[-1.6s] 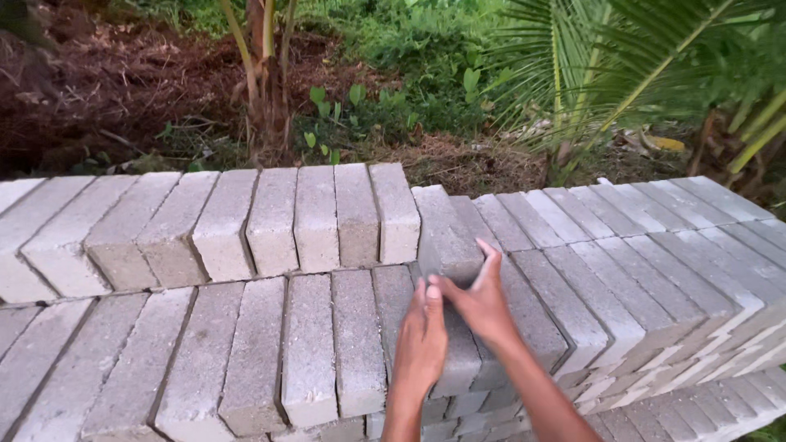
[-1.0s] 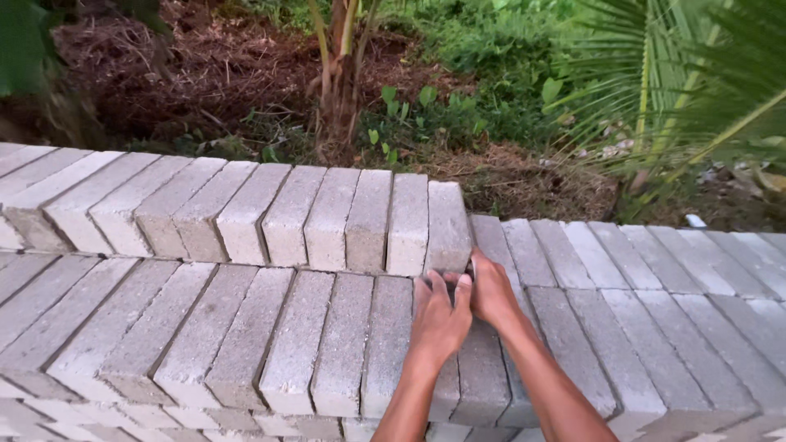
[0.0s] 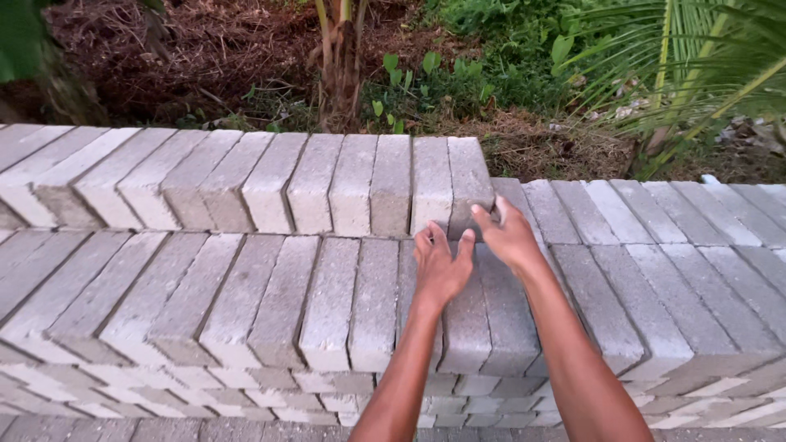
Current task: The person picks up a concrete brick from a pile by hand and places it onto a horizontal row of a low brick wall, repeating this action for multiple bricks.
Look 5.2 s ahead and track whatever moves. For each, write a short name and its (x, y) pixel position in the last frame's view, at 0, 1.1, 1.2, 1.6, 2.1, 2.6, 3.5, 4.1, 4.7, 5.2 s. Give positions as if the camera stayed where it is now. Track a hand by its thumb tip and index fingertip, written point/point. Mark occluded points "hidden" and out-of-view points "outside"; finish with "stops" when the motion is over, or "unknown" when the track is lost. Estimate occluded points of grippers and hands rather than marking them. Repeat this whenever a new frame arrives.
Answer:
grey concrete brick with white flecks: hidden hidden outside outside outside outside outside outside outside (577, 330)
left hand: (472, 234)/(434, 229) outside outside outside outside outside outside outside outside/(382, 389) (518, 300)/(490, 240)
right hand: (474, 207)/(495, 200) outside outside outside outside outside outside outside outside (620, 367)/(659, 320)

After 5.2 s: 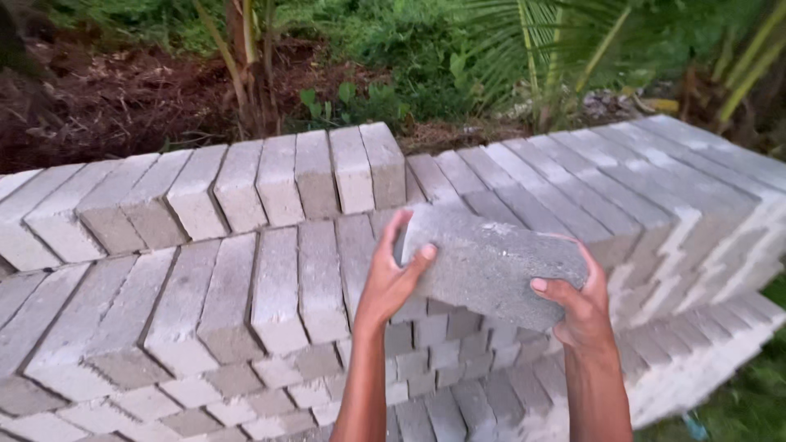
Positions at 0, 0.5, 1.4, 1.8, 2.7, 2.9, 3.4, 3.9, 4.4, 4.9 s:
grey concrete brick with white flecks: (494, 266) (424, 199) (427, 185) (417, 166) (411, 157) (409, 150) stops
left hand: (436, 250)/(407, 211) (442, 216)/(380, 215) (418, 217)/(408, 208) (414, 214)/(400, 212) (416, 215)/(401, 209) (414, 226)/(393, 212) outside outside outside outside
right hand: (533, 286)/(553, 241) (453, 192)/(447, 196) (435, 242)/(439, 221) (427, 209)/(434, 192) (419, 196)/(428, 172) (432, 212)/(440, 176) outside outside outside outside

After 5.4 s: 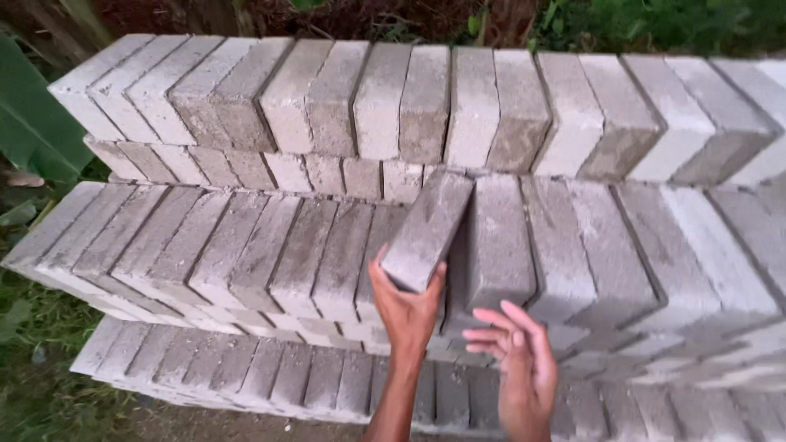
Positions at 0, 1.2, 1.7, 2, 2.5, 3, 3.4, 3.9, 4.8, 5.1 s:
grey concrete brick: (427, 231) outside outside outside outside outside outside outside outside hidden
left hand: (441, 266)/(386, 247) outside outside outside outside outside outside outside outside outside
right hand: (519, 337)/(503, 307) outside outside outside outside outside outside outside outside outside

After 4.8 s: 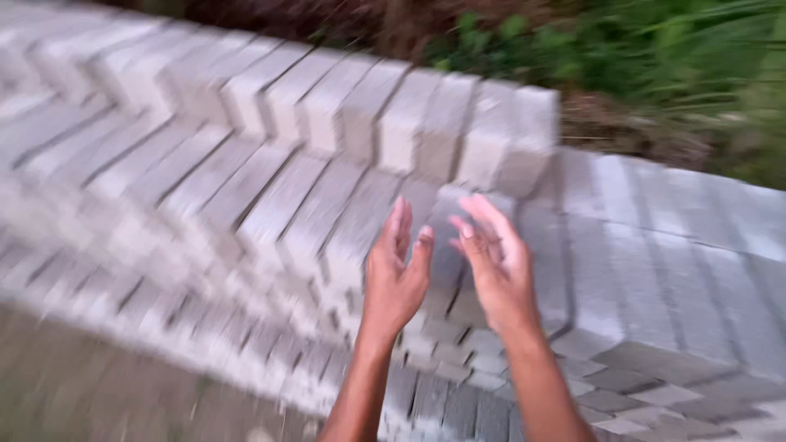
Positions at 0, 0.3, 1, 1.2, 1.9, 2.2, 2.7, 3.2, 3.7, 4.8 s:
grey concrete brick: hidden hidden outside outside outside outside outside outside outside (442, 403)
left hand: (427, 235)/(401, 203) (255, 313)/(223, 288) outside outside outside outside outside outside outside (394, 305)/(415, 259)
right hand: (465, 227)/(477, 195) (269, 308)/(254, 298) (2, 334)/(6, 321) outside outside outside outside outside outside/(2, 316) outside

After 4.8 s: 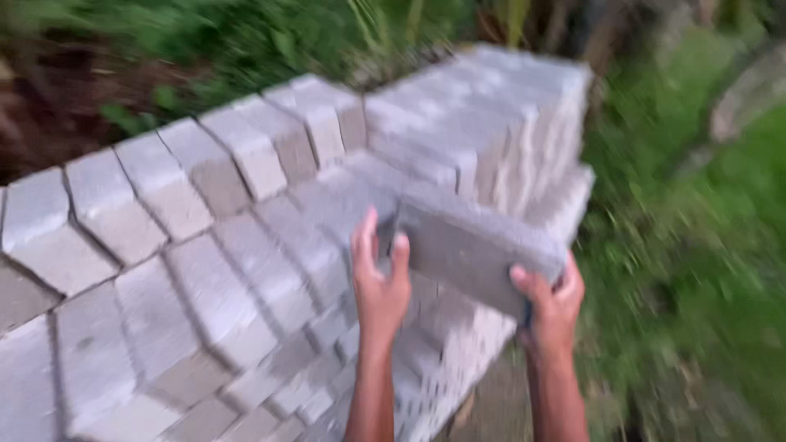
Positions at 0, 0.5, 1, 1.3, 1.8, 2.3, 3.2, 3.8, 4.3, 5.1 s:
grey concrete brick: (479, 252) (434, 123) (399, 107) (384, 110) (360, 101) (356, 94) stops
left hand: (404, 236)/(376, 210) (437, 147)/(417, 136) (428, 115)/(387, 131) (421, 130)/(417, 143) (378, 138)/(363, 159) (345, 138)/(345, 152) (354, 143)/(351, 152) (342, 382)/(272, 405) unknown
right hand: (511, 271)/(532, 251) (446, 142)/(474, 138) (415, 150)/(420, 122) (410, 145)/(401, 131) (375, 130)/(369, 105) (363, 126)/(361, 100) (396, 102)/(394, 99) (285, 401)/(248, 436) outside outside

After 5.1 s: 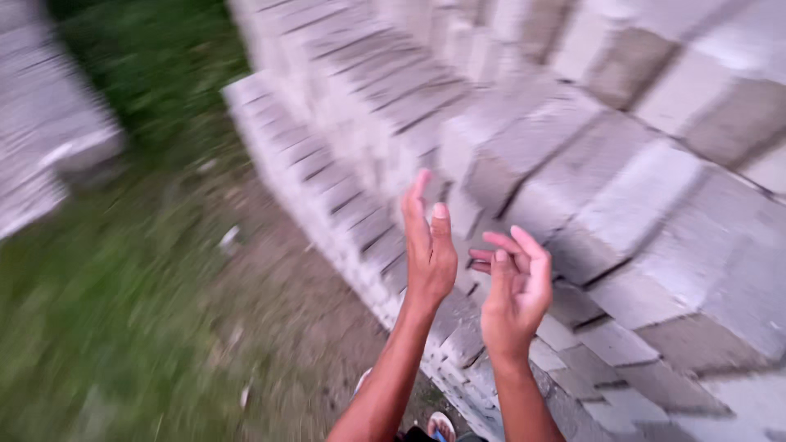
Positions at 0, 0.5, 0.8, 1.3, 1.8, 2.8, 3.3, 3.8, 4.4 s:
grey concrete brick with dark streak: (494, 129) (494, 129) (488, 119) (398, 141) outside hidden hidden hidden hidden
left hand: (438, 207)/(425, 173) (488, 140)/(445, 112) (476, 141)/(423, 99) (375, 169)/(348, 139) outside/(494, 436) unknown
right hand: (502, 252)/(515, 229) (501, 219)/(514, 211) (489, 223)/(502, 215) (468, 240)/(478, 230) outside unknown

